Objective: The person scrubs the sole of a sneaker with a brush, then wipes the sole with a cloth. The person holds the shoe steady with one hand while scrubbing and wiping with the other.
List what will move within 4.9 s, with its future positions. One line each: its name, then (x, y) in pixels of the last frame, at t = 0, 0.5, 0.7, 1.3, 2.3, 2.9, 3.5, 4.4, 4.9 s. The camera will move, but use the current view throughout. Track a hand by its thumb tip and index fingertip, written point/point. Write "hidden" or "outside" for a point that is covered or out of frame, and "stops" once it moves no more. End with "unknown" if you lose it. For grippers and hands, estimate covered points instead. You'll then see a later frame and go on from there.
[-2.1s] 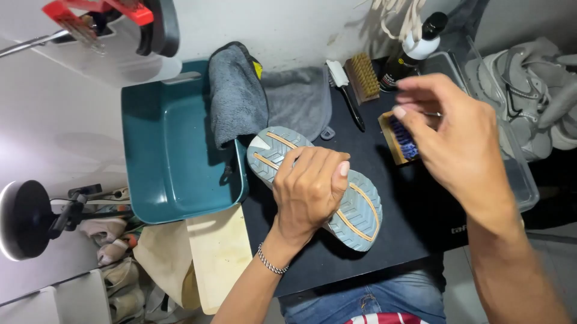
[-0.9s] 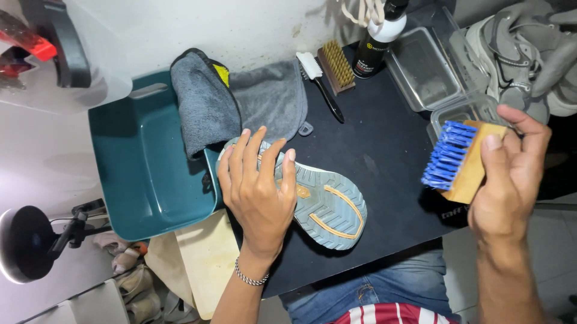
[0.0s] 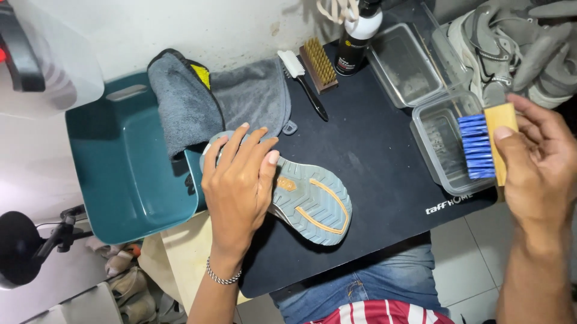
sneaker with blue-gray and orange sole: (279, 187) (271, 189) (268, 190) (259, 189) (262, 186) stops
wooden brush with blue bristles: (490, 145) (461, 135) (471, 137) (303, 200) (312, 175) (311, 201) (326, 171) (312, 160) (310, 179)
left hand: (271, 151)/(275, 142) (262, 136)/(261, 154) (265, 141)/(262, 151) (258, 146)/(262, 148) (279, 137)/(268, 159) (282, 133)/(269, 157) (287, 131)/(271, 155) (281, 133)/(273, 149) (284, 134)/(273, 150)
right hand: (502, 129)/(511, 97) (456, 132)/(484, 101) (481, 134)/(504, 100) (302, 231)/(295, 192) (294, 174)/(308, 166) (293, 224)/(304, 208) (313, 169)/(323, 162) (297, 158)/(306, 152) (289, 185)/(300, 172)

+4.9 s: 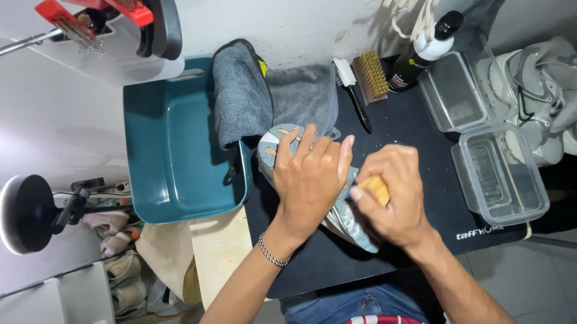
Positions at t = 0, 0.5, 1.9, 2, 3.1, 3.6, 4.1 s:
sneaker with blue-gray and orange sole: (323, 187) (326, 187) (337, 204) (338, 204) (343, 210) stops
wooden brush with blue bristles: (372, 189) (378, 176) (387, 187) (381, 218) (399, 194) (394, 189) (399, 211)
left hand: (355, 140)/(336, 154) (343, 138)/(338, 134) (358, 178)/(343, 175) (358, 178)/(343, 176) (354, 178)/(347, 181) (360, 180)/(347, 176) (361, 176)/(347, 175)
right hand: (351, 191)/(360, 180) (359, 172)/(366, 168) (362, 196)/(368, 194) (350, 232)/(359, 221) (382, 196)/(385, 194) (372, 194)/(377, 190) (375, 218)/(383, 211)

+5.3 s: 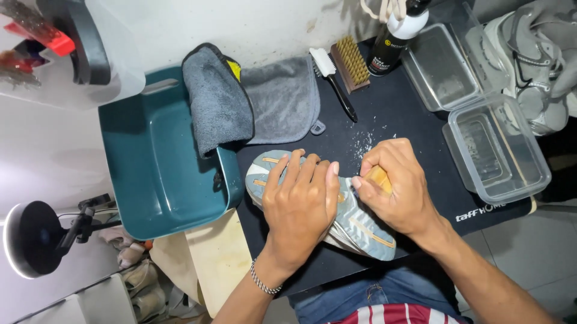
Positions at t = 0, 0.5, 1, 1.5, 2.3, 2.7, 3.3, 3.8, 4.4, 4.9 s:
wooden brush with blue bristles: (378, 178) (359, 201) (358, 191) (355, 221) (355, 213) (359, 197) (359, 198) (359, 177) (369, 213) (373, 250)
left hand: (339, 166)/(328, 165) (329, 160)/(319, 165) (324, 169)/(314, 171) (318, 181)/(316, 172) (310, 185)/(313, 177) (319, 182)/(316, 172) (318, 180)/(315, 176) (318, 178)/(314, 176) (318, 182)/(314, 175) (313, 181)/(314, 189)
right hand: (353, 178)/(367, 176) (335, 207)/(348, 198) (342, 190)/(347, 189) (326, 236)/(337, 223) (335, 223)/(339, 215) (331, 204)/(344, 197) (335, 203)/(344, 199) (340, 175)/(349, 176) (345, 224)/(352, 215) (352, 265)/(359, 259)

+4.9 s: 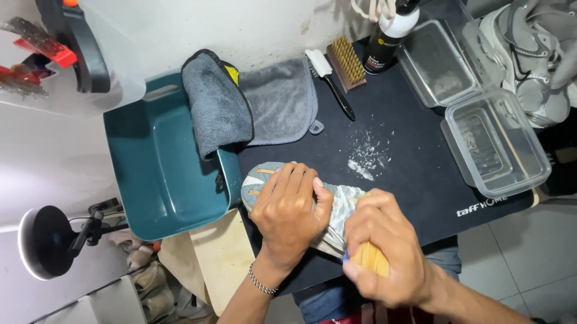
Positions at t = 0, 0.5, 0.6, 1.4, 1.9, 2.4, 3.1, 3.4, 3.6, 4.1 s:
sneaker with blue-gray and orange sole: (316, 211) (316, 210) (318, 212) (315, 210) (318, 212) (315, 213) (310, 213) (306, 214) (309, 216) (306, 218)
wooden brush with blue bristles: (368, 245) (368, 243) (371, 196) (359, 220) (361, 184) (369, 185) (358, 204) (354, 236) (353, 186) (340, 178)
left hand: (309, 180)/(311, 187) (314, 177)/(312, 187) (313, 177)/(312, 188) (315, 181)/(312, 176) (315, 179)/(313, 174) (318, 175)/(314, 187) (312, 181)/(310, 185) (316, 181)/(312, 177) (321, 182)/(312, 178) (316, 187)/(312, 180)
right hand: (348, 260)/(355, 255) (349, 260)/(355, 253) (354, 195)/(360, 198) (335, 238)/(342, 226) (340, 187)/(348, 186) (355, 186)/(361, 187) (348, 223)/(350, 218) (339, 268)/(345, 249) (335, 193)/(342, 190) (324, 185)/(331, 186)

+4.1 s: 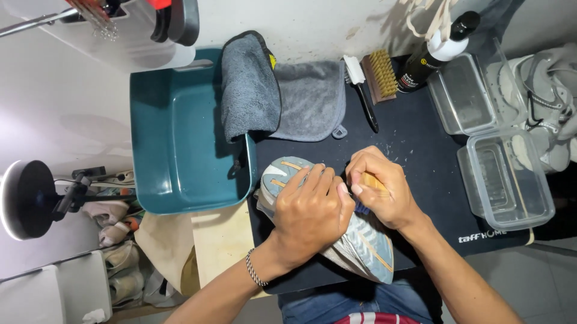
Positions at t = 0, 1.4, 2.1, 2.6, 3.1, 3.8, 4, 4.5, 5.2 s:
sneaker with blue-gray and orange sole: (326, 219) (356, 214) (363, 197) (357, 184) (348, 183) (344, 186) stops
wooden brush with blue bristles: (370, 184) (424, 193) (449, 189) (409, 230) (404, 215) (399, 216) (411, 182) (404, 183) (404, 185)
left hand: (344, 189)/(336, 182) (346, 180)/(343, 167) (356, 162)/(336, 153) (352, 166)/(341, 152) (358, 165)/(345, 162) (359, 158)/(341, 164) stops
right hand: (354, 188)/(356, 190) (452, 173)/(434, 186) (494, 184)/(467, 186) (382, 256)/(388, 244) (376, 237)/(384, 233) (374, 237)/(379, 233) (386, 185)/(391, 188) (379, 187)/(385, 189) (385, 201)/(388, 202)

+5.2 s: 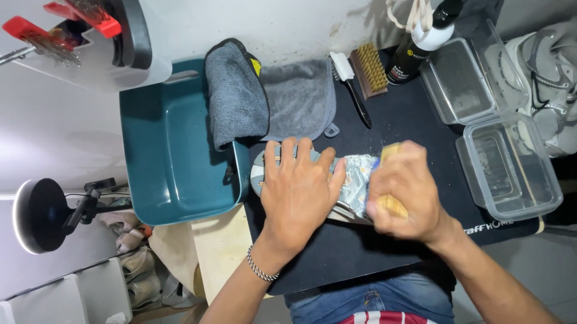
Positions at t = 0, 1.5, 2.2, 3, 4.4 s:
wooden brush with blue bristles: (389, 182) (372, 196) (379, 152) (378, 157) (372, 170)
right hand: (370, 200)/(375, 201) (341, 228)/(351, 218) (354, 158)/(363, 160) (351, 171)/(358, 173) (342, 179)/(354, 181)

